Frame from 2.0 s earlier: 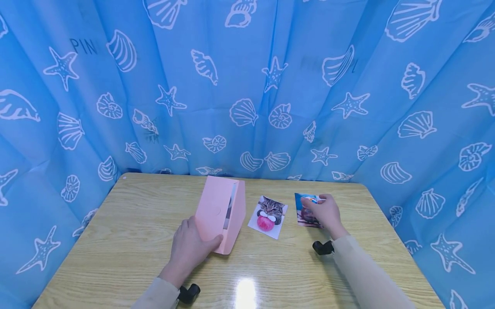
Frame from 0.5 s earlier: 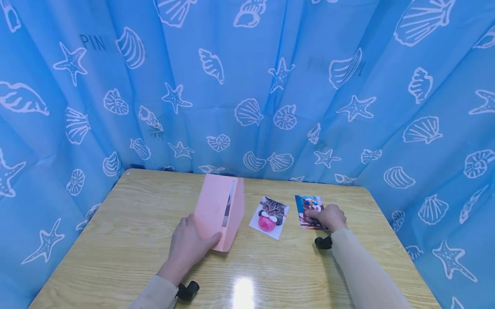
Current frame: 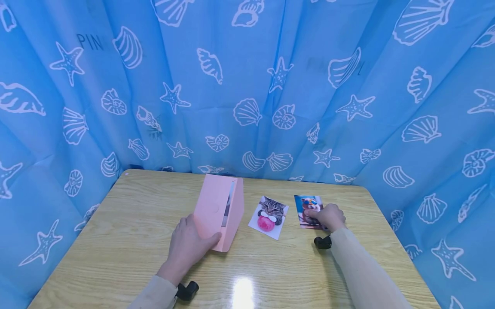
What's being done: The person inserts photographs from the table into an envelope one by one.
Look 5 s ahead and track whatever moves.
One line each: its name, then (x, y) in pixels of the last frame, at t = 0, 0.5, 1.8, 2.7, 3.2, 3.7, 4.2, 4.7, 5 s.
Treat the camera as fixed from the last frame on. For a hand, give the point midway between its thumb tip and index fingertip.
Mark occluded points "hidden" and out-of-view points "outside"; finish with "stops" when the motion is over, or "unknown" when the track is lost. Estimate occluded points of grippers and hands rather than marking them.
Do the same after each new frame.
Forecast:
photo of a bear in sunglasses: (309, 211) (309, 211) (302, 192) (279, 182) (264, 184) (257, 187) (249, 197) (244, 204) (242, 205)
right hand: (319, 216) (324, 211) (315, 189) (293, 184) (278, 188) (270, 191) (262, 198) (256, 206) (254, 206)

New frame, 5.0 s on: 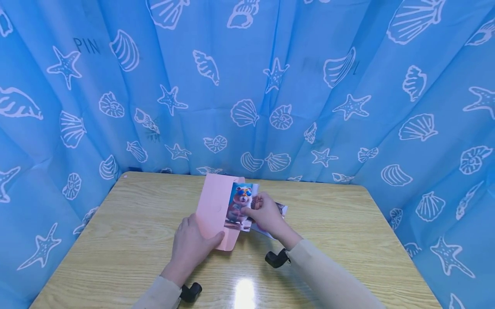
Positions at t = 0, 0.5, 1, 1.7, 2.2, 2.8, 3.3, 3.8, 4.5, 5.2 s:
right hand: (252, 206) (251, 199) (252, 199) (248, 198) (245, 198) (245, 199) (240, 200) (238, 199) (260, 190) (281, 196)

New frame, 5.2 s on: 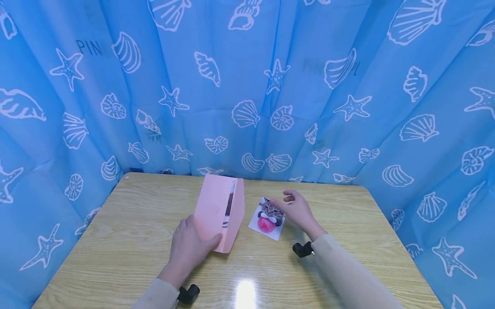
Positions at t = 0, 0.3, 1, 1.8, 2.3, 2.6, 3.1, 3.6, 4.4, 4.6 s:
photo of a cat with pink bubble gum: (268, 218) (268, 218) (268, 218) (268, 218) (268, 218) (265, 216) (267, 217) (276, 213) (270, 186) (267, 187)
right hand: (282, 196) (287, 200) (288, 209) (288, 211) (289, 212) (289, 212) (289, 209) (299, 196) (295, 176) (292, 177)

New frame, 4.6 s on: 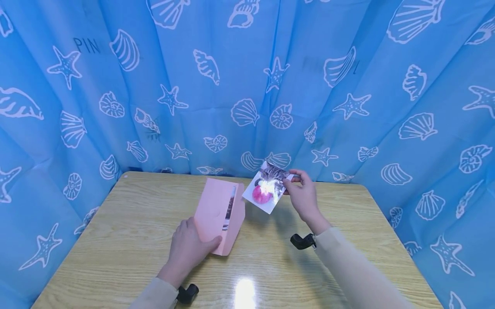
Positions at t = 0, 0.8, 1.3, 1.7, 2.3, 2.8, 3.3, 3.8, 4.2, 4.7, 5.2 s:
photo of a cat with pink bubble gum: (268, 186) (258, 193) (250, 200) (245, 206) (241, 211) (237, 208) (237, 207) (236, 206) (234, 206) (232, 205) (223, 212)
right hand: (292, 176) (281, 181) (272, 188) (265, 193) (260, 193) (254, 199) (252, 199) (247, 198) (243, 202) (239, 202) (260, 196)

